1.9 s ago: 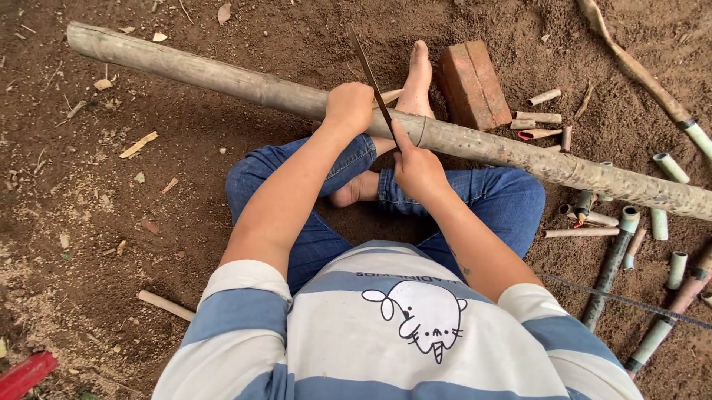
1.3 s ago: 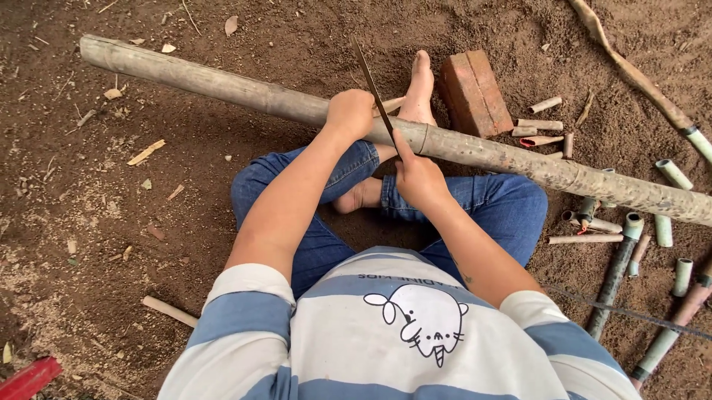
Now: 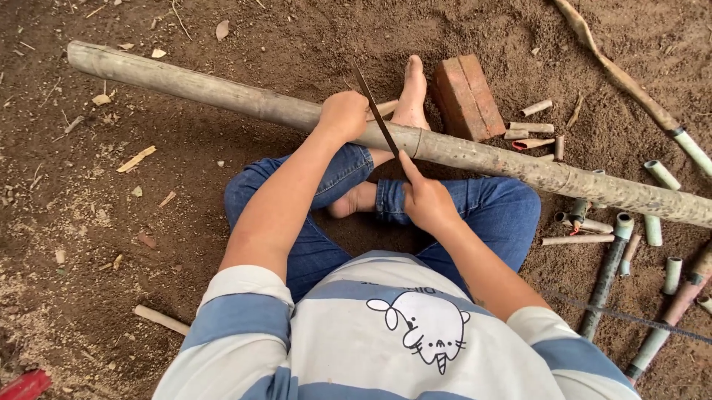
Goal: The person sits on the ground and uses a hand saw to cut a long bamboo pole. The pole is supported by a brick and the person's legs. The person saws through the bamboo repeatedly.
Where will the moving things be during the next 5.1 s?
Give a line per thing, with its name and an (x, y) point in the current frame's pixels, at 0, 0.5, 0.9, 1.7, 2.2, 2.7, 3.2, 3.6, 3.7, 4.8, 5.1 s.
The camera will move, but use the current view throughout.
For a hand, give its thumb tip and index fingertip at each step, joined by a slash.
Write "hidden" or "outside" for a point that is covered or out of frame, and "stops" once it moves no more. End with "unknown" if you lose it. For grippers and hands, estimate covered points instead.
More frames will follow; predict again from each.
thin hand saw blade: (377, 116) (377, 113) (377, 107) (376, 111) (376, 111) (375, 108) (378, 113) (374, 99) (376, 105) (377, 104) (373, 100)
right hand: (410, 185)/(405, 152) (408, 185)/(402, 153) (401, 164)/(397, 133) (405, 174)/(400, 144) (406, 178)/(402, 147) (406, 176)/(402, 145) (408, 182)/(403, 150) (398, 157)/(394, 127) (406, 174)/(401, 142) (404, 168)/(400, 137) (399, 154)/(394, 124)

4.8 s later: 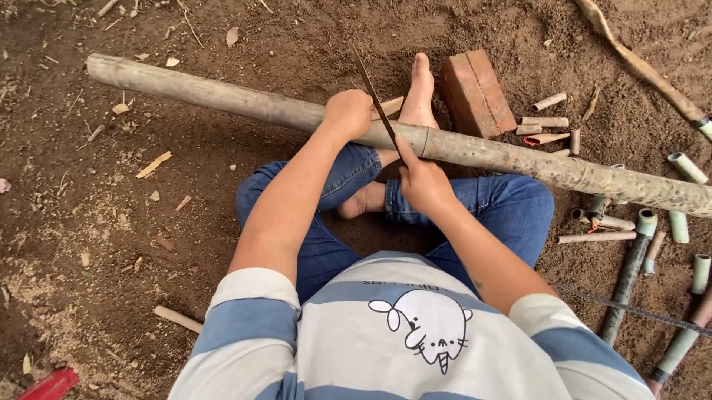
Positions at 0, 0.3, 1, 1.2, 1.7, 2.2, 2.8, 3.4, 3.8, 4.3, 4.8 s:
thin hand saw blade: (377, 104) (373, 101) (378, 108) (383, 110) (384, 117) (384, 121) (383, 122) (384, 125) (380, 126) (379, 116) (377, 114)
left hand: (370, 114)/(362, 117) (374, 117)/(364, 118) (371, 108)/(360, 111) (372, 111)/(366, 115) (373, 114)/(368, 112) (366, 119)/(361, 122) (363, 114)/(357, 117) (361, 119)/(357, 121) (357, 119)/(351, 119) (362, 124)/(358, 125) (364, 126)/(359, 127)
right hand: (407, 168)/(401, 137) (401, 154)/(395, 124) (406, 170)/(401, 136) (405, 177)/(404, 143) (403, 183)/(407, 145) (403, 182)/(404, 144) (401, 184)/(403, 148) (407, 188)/(404, 154) (406, 186)/(400, 154) (396, 163)/(389, 129) (394, 163)/(387, 131)

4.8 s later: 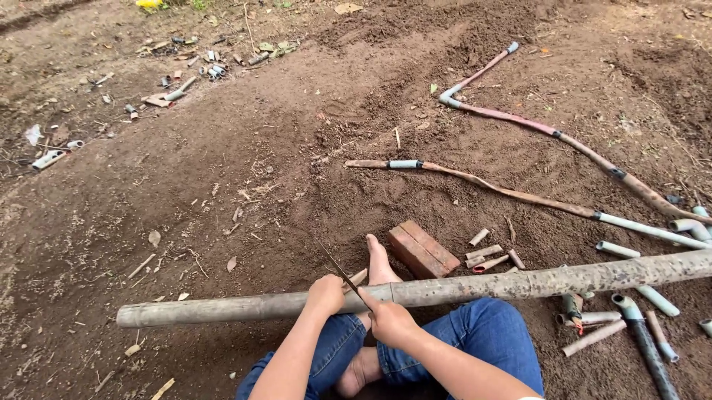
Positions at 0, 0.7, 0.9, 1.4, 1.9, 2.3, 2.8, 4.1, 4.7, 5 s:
left hand: (342, 292)/(338, 294) (338, 289)/(335, 290) (341, 290)/(340, 291) (341, 290)/(339, 290) (341, 279)/(337, 287) (341, 269)/(337, 278) (339, 269)/(336, 278) (344, 271)/(340, 282) (338, 271)/(336, 280) (340, 272)/(334, 283)
right hand: (373, 315)/(359, 289) (383, 325)/(368, 297) (376, 315)/(362, 289) (382, 319)/(367, 295) (377, 320)/(366, 294) (383, 327)/(370, 297) (375, 314)/(362, 289) (387, 329)/(373, 299) (386, 329)/(372, 301) (370, 308)/(359, 284)

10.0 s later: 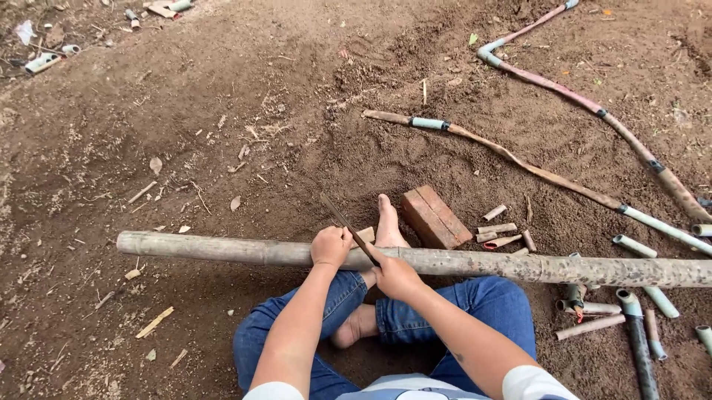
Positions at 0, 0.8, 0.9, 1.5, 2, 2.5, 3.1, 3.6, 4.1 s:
thin hand saw blade: (357, 238) (361, 248) (362, 250) (362, 250) (362, 249) (361, 248) (367, 256) (362, 249) (357, 240)
right hand: (377, 268)/(370, 244) (383, 284)/(375, 258) (386, 294)/(378, 262) (383, 284)/(376, 259) (383, 285)/(376, 260) (378, 281)/(373, 255) (382, 301)/(386, 261) (379, 279)/(381, 266) (373, 268)/(375, 258)

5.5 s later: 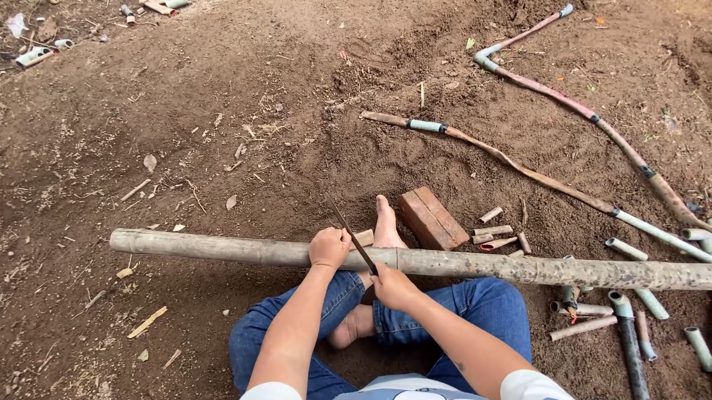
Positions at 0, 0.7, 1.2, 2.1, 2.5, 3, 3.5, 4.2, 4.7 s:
thin hand saw blade: (357, 243) (353, 237) (353, 238) (358, 245) (357, 241) (357, 239) (370, 229) (362, 219) (365, 209)
short wooden stick: (363, 238) (362, 237) (362, 238) (362, 237) (362, 236) (362, 233) (370, 219) (368, 214) (365, 216)
left hand: (345, 231)/(338, 241) (344, 231)/(337, 241) (345, 230)/(338, 241) (345, 230)/(338, 240) (344, 229)/(338, 240) (344, 226)/(339, 237) (353, 212)/(348, 220) (350, 210)/(348, 217) (356, 214)/(346, 216)
right hand: (374, 274)/(374, 276) (369, 264)/(372, 264) (372, 273)/(374, 274) (375, 277)/(380, 270) (377, 271)/(379, 270) (378, 277)/(384, 265) (389, 271)/(393, 270) (385, 260)/(388, 258) (391, 256)/(396, 238)

